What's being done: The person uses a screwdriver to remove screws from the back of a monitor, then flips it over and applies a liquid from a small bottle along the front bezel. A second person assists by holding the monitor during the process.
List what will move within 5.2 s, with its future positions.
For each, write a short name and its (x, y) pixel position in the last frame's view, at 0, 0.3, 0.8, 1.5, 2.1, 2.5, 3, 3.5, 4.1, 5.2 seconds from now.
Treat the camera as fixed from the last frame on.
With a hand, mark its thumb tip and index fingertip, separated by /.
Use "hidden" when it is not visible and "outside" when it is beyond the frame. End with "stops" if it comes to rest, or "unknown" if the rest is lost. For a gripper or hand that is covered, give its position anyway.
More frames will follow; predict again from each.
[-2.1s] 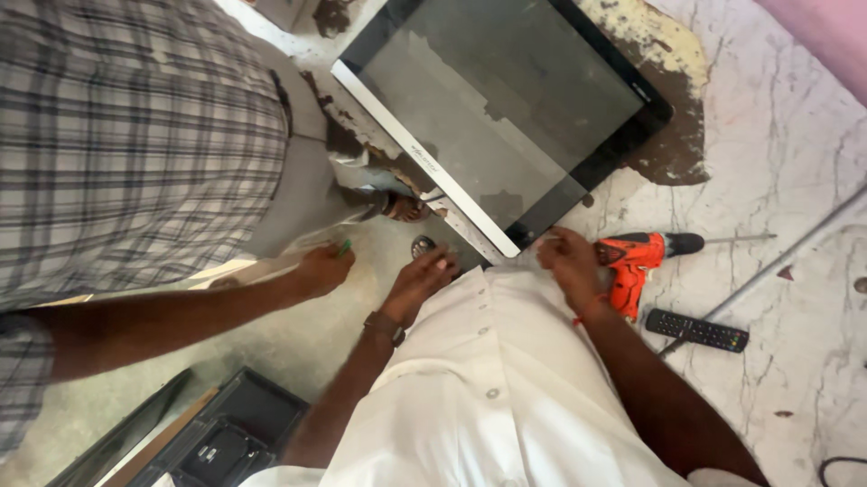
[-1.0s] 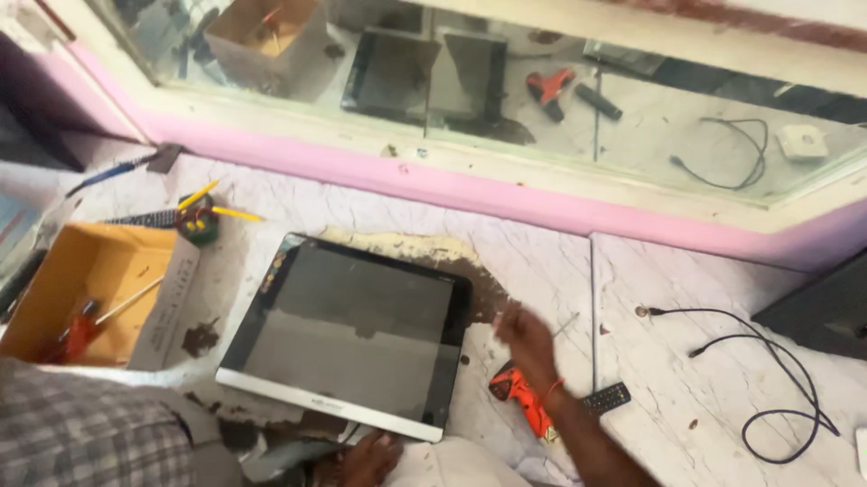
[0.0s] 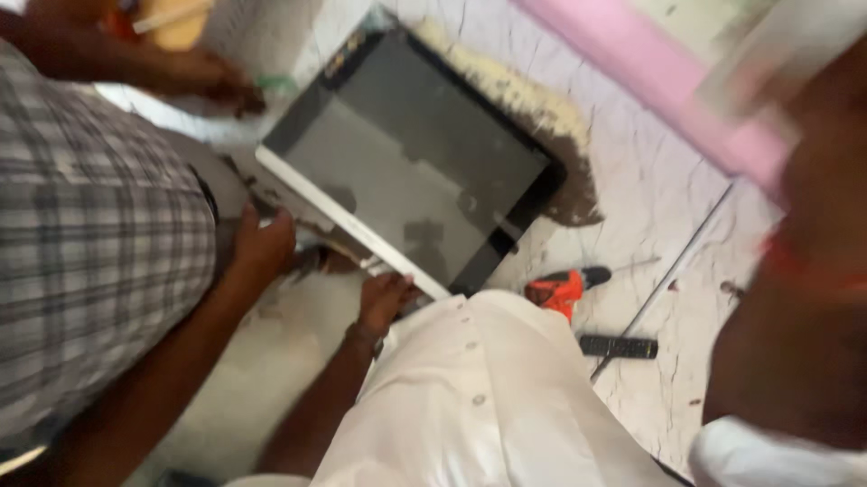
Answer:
small white needle-tip squeeze bottle: hidden (537, 282) (536, 322) (531, 308) (514, 298) (516, 289) (515, 288) (519, 289) (525, 288) (581, 253)
left hand: (409, 282)/(413, 284) (417, 276)/(422, 279) (424, 280)/(426, 286) (368, 270)/(400, 277) (331, 265)/(348, 257) (321, 272)/(334, 263) (317, 263)/(349, 263) (365, 281)/(341, 275) (321, 280)/(331, 266) (331, 262)/(350, 267)

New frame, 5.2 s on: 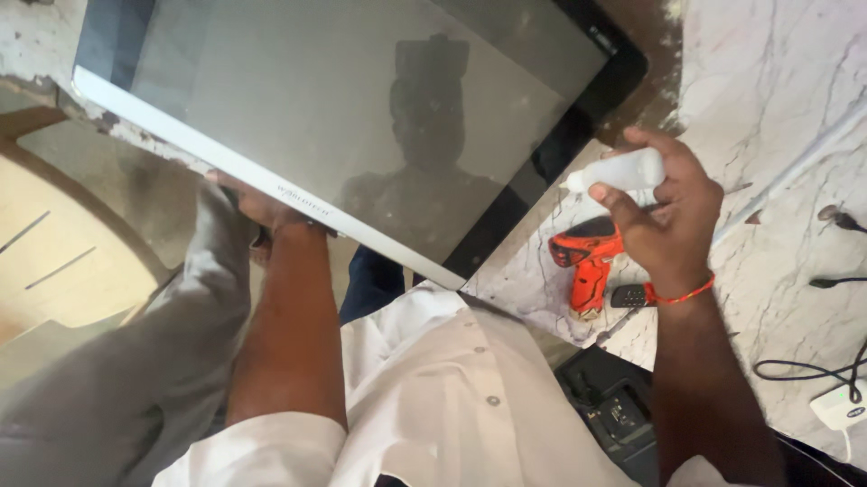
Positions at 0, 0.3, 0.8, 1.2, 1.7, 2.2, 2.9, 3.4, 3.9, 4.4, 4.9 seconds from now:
small white needle-tip squeeze bottle: (620, 173) (686, 118) (732, 73) (728, 50) (704, 18) (708, 17) outside outside outside outside outside
left hand: (216, 163)/(256, 156) (214, 165)/(258, 157) (216, 165)/(265, 159) (220, 165)/(270, 161) (222, 166)/(277, 164) (226, 168)/(282, 168) (246, 176)/(304, 181) (252, 178)/(312, 189) (270, 180)/(327, 185) (276, 176)/(324, 176) (274, 174)/(331, 172)
right hand: (601, 185)/(631, 131) (655, 134)/(698, 84) (699, 88)/(754, 27) (691, 71)/(749, 4) (672, 48)/outside (673, 44)/outside outside outside outside outside outside

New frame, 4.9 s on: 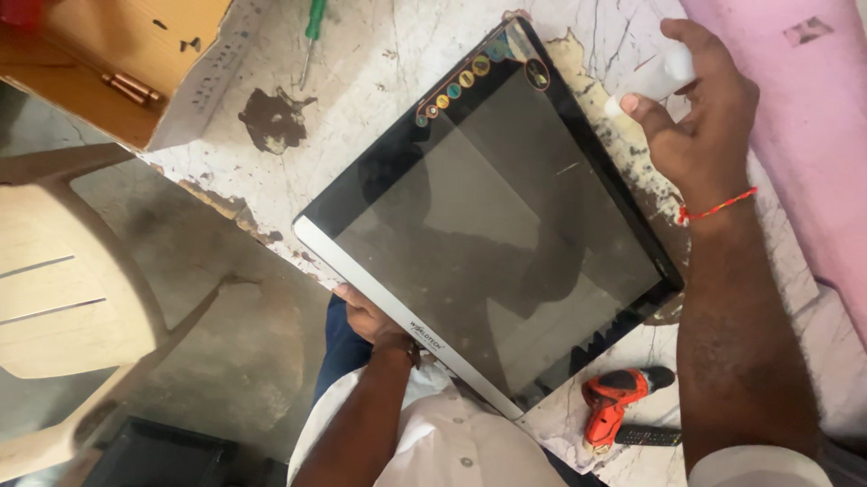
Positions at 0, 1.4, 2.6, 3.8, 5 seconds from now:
small white needle-tip squeeze bottle: (656, 77) (607, 5) outside (505, 135) (458, 168)
left hand: (337, 283)/(378, 280) (347, 285)/(383, 279) (354, 285)/(388, 278) (366, 277)/(387, 272) (376, 271)/(394, 266)
right hand: (630, 98)/(664, 35) (592, 33)/outside (554, 12)/outside (479, 150)/(530, 120) (437, 186)/(476, 148)

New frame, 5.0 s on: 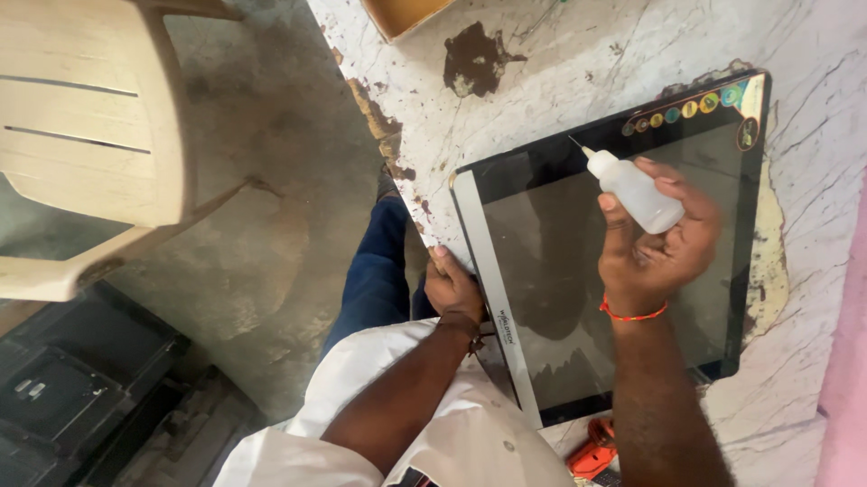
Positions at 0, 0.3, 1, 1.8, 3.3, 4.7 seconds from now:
small white needle-tip squeeze bottle: (637, 193) (616, 200) (548, 222) (524, 235) (526, 261) (545, 371)
left hand: (442, 247)/(448, 249) (446, 248)/(450, 247) (448, 248)/(454, 249) (451, 251)/(456, 251) (451, 246)/(457, 253) (326, 248)/(338, 246)
right hand: (605, 200)/(666, 185) (585, 207)/(644, 190) (524, 231)/(571, 209) (502, 245)/(546, 225) (505, 268)/(546, 254) (525, 362)/(555, 363)

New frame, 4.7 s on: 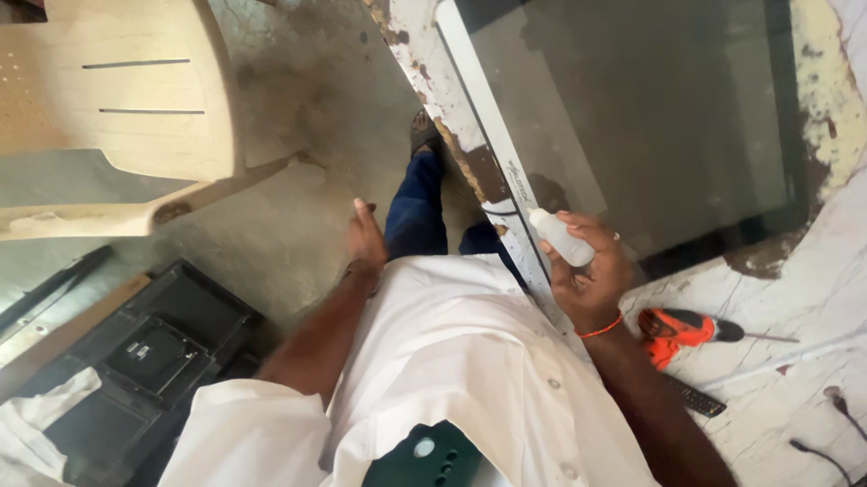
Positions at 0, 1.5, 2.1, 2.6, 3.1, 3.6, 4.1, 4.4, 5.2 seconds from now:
black flat-screen monitor with silver strip: (637, 129) (637, 129) (637, 129) (637, 129) (637, 129) (637, 129) (567, 125) (617, 114) (792, 133)
small white needle-tip squeeze bottle: (562, 238) (590, 315) (653, 306) (711, 282) (707, 269) (811, 289) stops
green-handled screwdriver: hidden hidden outside outside outside (653, 242) (666, 262) (700, 296) (742, 353)
left hand: (358, 200)/(372, 204) (340, 102)/(349, 112) outside outside (539, 6)/outside (609, 214)/(613, 203) outside outside outside
right hand: (544, 239)/(571, 229) (576, 320)/(601, 313) (651, 319)/(663, 303) (692, 263)/(723, 278) (675, 261)/(724, 281) (608, 236)/(620, 223) (659, 238)/(643, 245) (675, 262)/(663, 282) (708, 312)/(702, 332)

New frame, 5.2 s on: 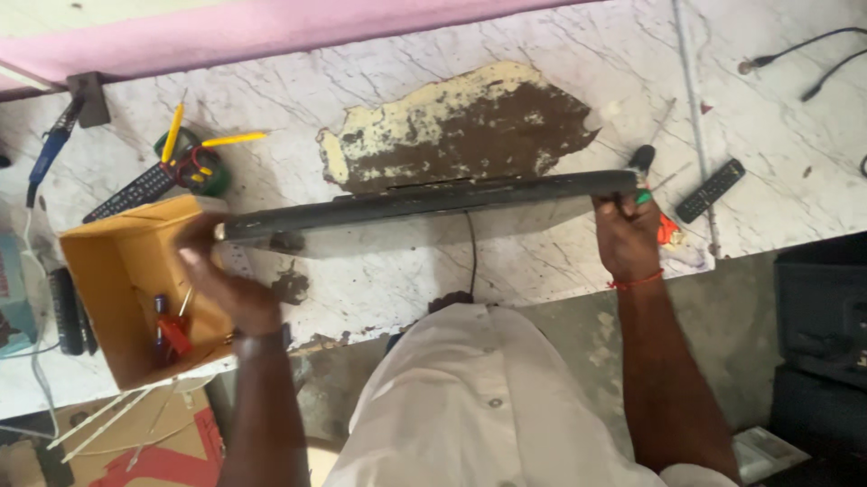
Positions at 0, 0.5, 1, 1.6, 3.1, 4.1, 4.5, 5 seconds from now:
black flat-screen monitor with silver strip: (431, 206) (396, 212) (400, 215) (406, 209) (391, 215) (385, 228) stops
green-handled screwdriver: (645, 198) (633, 211) (695, 237) (597, 280) (595, 238) (653, 178) (678, 253) (662, 269)
left hand: (201, 257)/(213, 228) (498, 208)/(472, 192) (487, 214)/(473, 199) (490, 209)/(484, 202) (495, 221)/(489, 207) (525, 251)/(506, 231) stops
right hand: (604, 206)/(626, 211) (637, 208)/(628, 220) (678, 257)/(679, 231) (573, 264)/(575, 250) (579, 237)/(568, 224) (627, 196)/(619, 186) (656, 252)/(659, 241) (644, 259)/(636, 246)

